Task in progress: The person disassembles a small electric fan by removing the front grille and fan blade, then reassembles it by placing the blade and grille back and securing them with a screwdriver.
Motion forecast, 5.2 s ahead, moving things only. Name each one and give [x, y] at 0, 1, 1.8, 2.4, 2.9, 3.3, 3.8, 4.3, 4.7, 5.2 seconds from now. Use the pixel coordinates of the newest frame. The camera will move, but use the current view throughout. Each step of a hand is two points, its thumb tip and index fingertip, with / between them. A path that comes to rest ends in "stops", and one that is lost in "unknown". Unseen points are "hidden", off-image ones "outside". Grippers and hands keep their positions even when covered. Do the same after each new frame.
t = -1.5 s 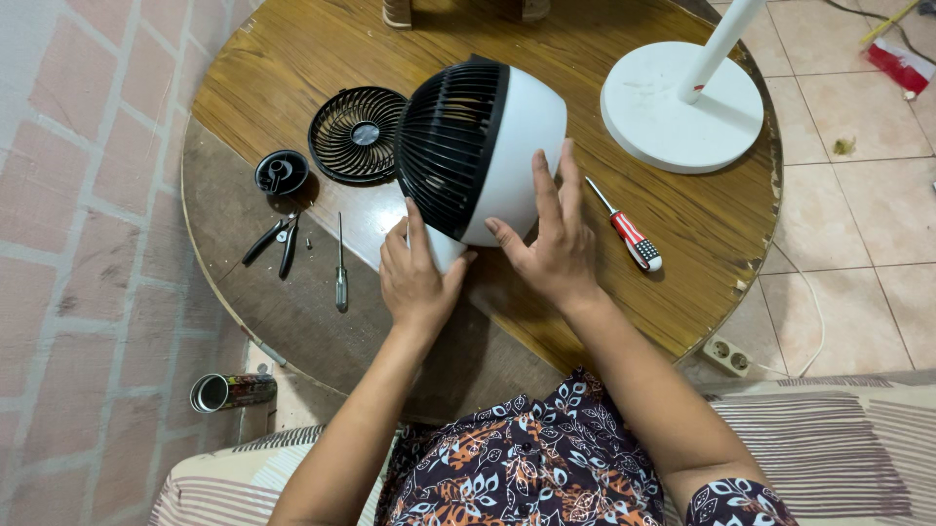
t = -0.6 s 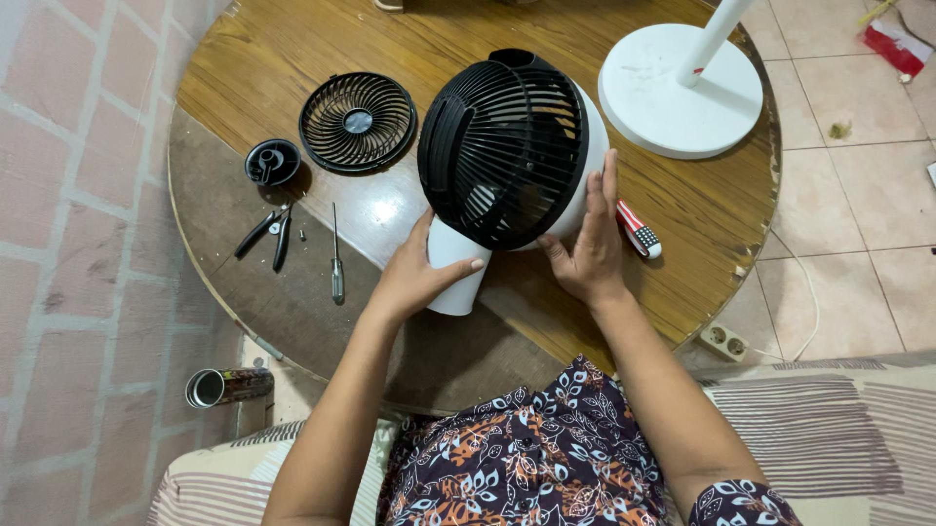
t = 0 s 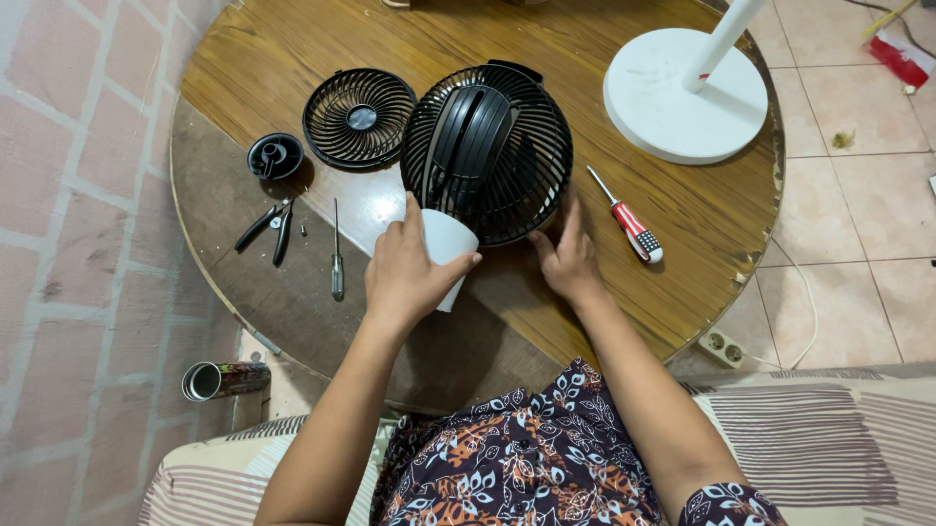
black and white fan head: [486, 155] [475, 170] stops
red and white flag-pattern screwdriver: [627, 219] [627, 219] [630, 217] [646, 207] [637, 214] [590, 225] [498, 213] [487, 208] [495, 202] [491, 200]
left hand: [475, 262]/[404, 196] [467, 253]/[394, 193] [586, 250]/[580, 213] [596, 249]/[596, 223] [494, 196]/[489, 182] [483, 204]/[481, 197] [484, 211]/[480, 207] [482, 228]/[491, 206] [500, 231]/[506, 212] [503, 234]/[511, 217]
right hand: [531, 231]/[573, 184] [529, 239]/[563, 195] [614, 243]/[646, 219] [627, 236]/[647, 224] [648, 223]/[661, 213] [614, 196]/[614, 198] [493, 200]/[516, 196] [459, 208]/[501, 198] [471, 200]/[520, 174] [484, 209]/[506, 171]

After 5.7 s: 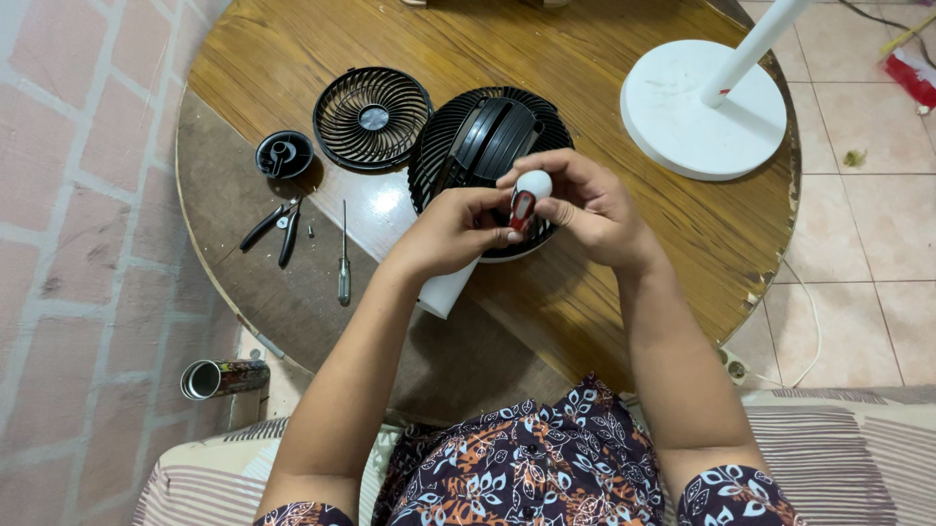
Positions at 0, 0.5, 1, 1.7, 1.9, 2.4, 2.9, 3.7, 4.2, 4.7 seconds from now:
red and white flag-pattern screwdriver: [524, 206] [521, 205] [524, 195] [523, 198] [523, 195] [509, 200] [507, 199] [508, 203] [510, 190] [512, 204]
left hand: [520, 238]/[525, 217] [519, 234]/[514, 218] [513, 230]/[528, 189] [510, 220]/[520, 185] [511, 224]/[523, 202] [507, 227]/[520, 201] [508, 229]/[515, 212] [507, 229]/[516, 213] [505, 228]/[516, 207] [506, 229]/[517, 202]
right hand: [536, 204]/[521, 171] [515, 199]/[529, 179] [510, 198]/[523, 161] [526, 180]/[514, 144] [512, 187]/[538, 165] [522, 185]/[501, 158] [514, 184]/[510, 168] [507, 181]/[504, 165] [498, 186]/[520, 159] [527, 183]/[496, 161]

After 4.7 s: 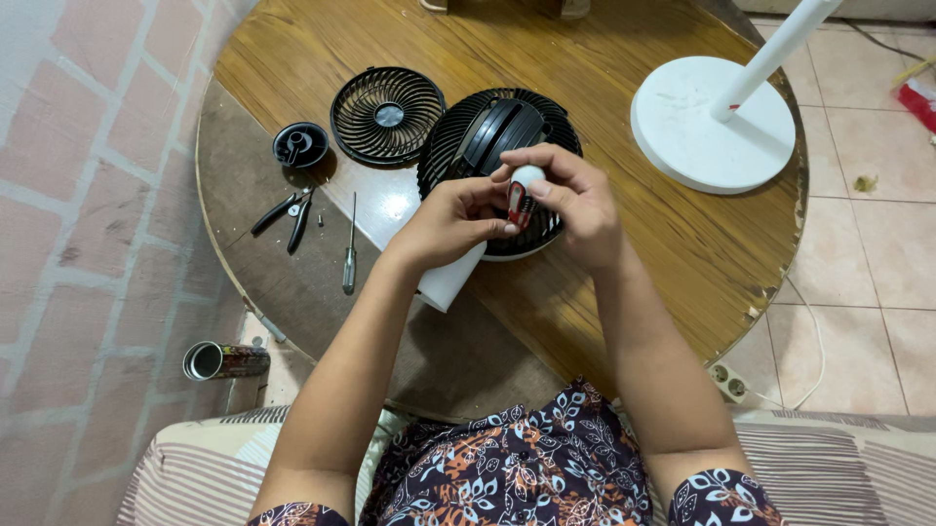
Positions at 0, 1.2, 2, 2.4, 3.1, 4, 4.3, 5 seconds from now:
right hand: [535, 183]/[506, 159] [541, 178]/[518, 163] [538, 180]/[507, 158] [519, 190]/[537, 153] [506, 199]/[532, 169] [544, 188]/[516, 161] [529, 192]/[534, 156] [532, 199]/[545, 154]

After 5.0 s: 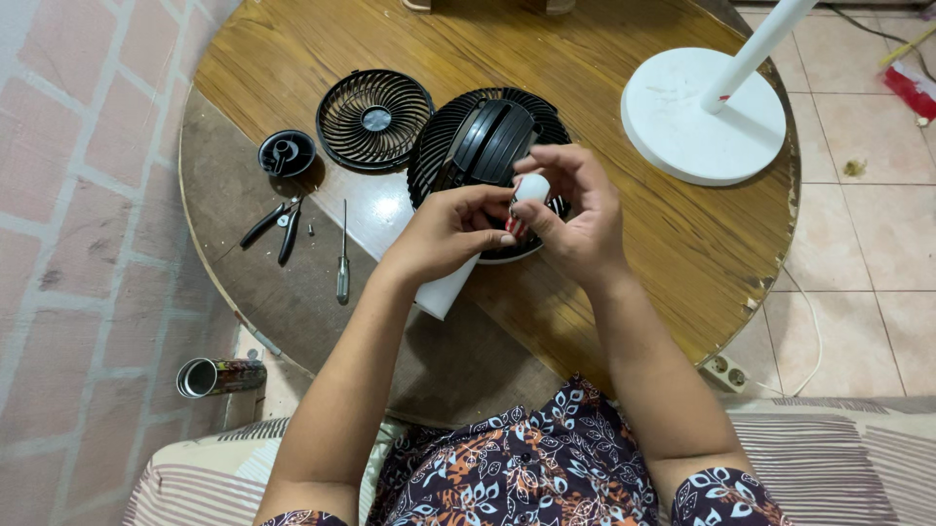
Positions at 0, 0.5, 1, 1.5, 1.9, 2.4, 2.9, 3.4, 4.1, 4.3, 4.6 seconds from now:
left hand: [508, 237]/[519, 197] [507, 237]/[517, 199] [510, 236]/[522, 204] [510, 238]/[520, 202] [510, 237]/[521, 206] [509, 239]/[521, 198] [510, 237]/[517, 207] [507, 234]/[516, 196] [505, 232]/[517, 188] [506, 235]/[515, 171] [505, 233]/[513, 179]
right hand: [524, 203]/[536, 156] [539, 182]/[513, 154] [550, 191]/[510, 170] [507, 202]/[522, 172] [528, 199]/[508, 162] [531, 195]/[510, 168] [516, 203]/[518, 178] [497, 206]/[524, 167] [504, 202]/[530, 174] [526, 198]/[515, 160] [521, 199]/[518, 154]

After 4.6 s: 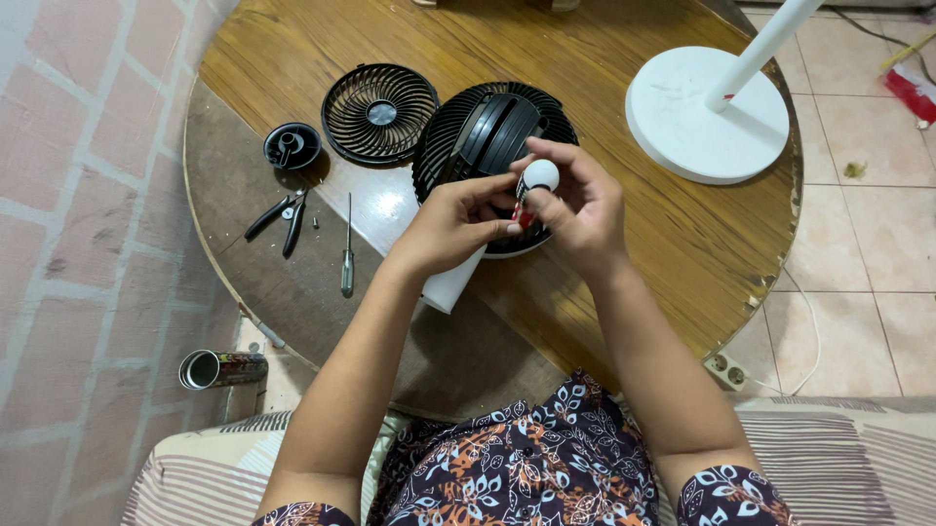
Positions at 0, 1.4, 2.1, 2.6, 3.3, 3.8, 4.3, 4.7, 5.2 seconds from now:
left hand: [516, 226]/[524, 172] [521, 232]/[531, 194] [519, 229]/[527, 191] [522, 232]/[532, 195] [522, 229]/[532, 193] [522, 226]/[531, 193] [524, 229]/[534, 190] [522, 231]/[528, 196] [520, 233]/[524, 198]
right hand: [534, 192]/[532, 146] [523, 203]/[558, 166] [517, 205]/[548, 166] [544, 199]/[524, 157] [547, 193]/[537, 150] [551, 196]/[533, 153] [544, 202]/[535, 151] [512, 205]/[542, 167] [519, 220]/[538, 155]

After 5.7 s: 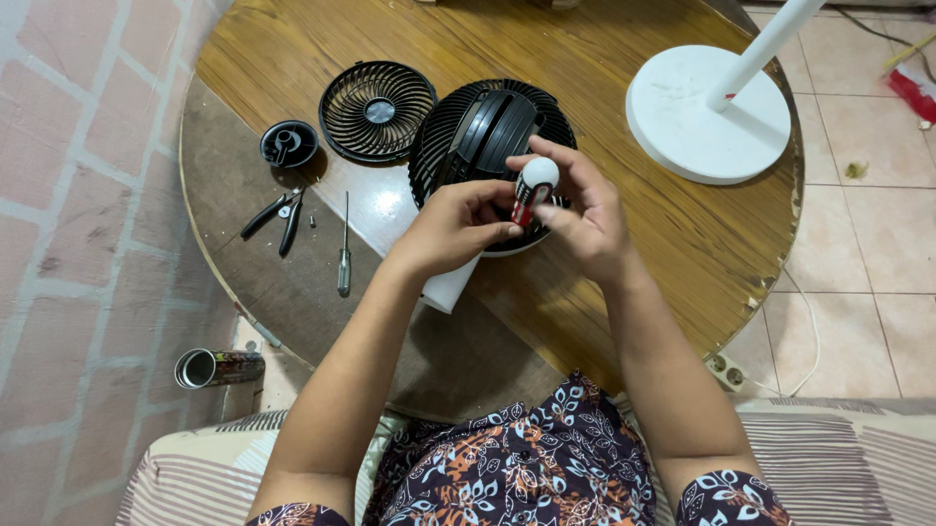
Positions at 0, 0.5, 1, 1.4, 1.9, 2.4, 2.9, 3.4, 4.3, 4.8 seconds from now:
red and white flag-pattern screwdriver: [528, 196] [528, 186] [583, 179] [601, 189] [596, 191] [650, 224] [682, 205] [680, 203] [650, 207] [650, 207]
tiny metal screw: hidden hidden hidden [504, 215] [509, 199] hidden hidden hidden hidden [340, 208]
left hand: [518, 231]/[526, 199] [520, 229]/[518, 206] [505, 184]/[517, 194] [482, 208]/[514, 183] [505, 201]/[515, 193] [513, 208]/[518, 199] [640, 240]/[639, 234] [658, 247]/[654, 242] [549, 231]/[554, 217] [338, 216]/[334, 207]
right hand: [543, 212]/[539, 151] [522, 213]/[525, 184] [589, 183]/[600, 144] [633, 186]/[631, 169] [618, 192]/[626, 175] [685, 241]/[693, 222] [677, 228]/[700, 226] [676, 222]/[699, 222] [629, 217]/[652, 202] [397, 224]/[389, 201]

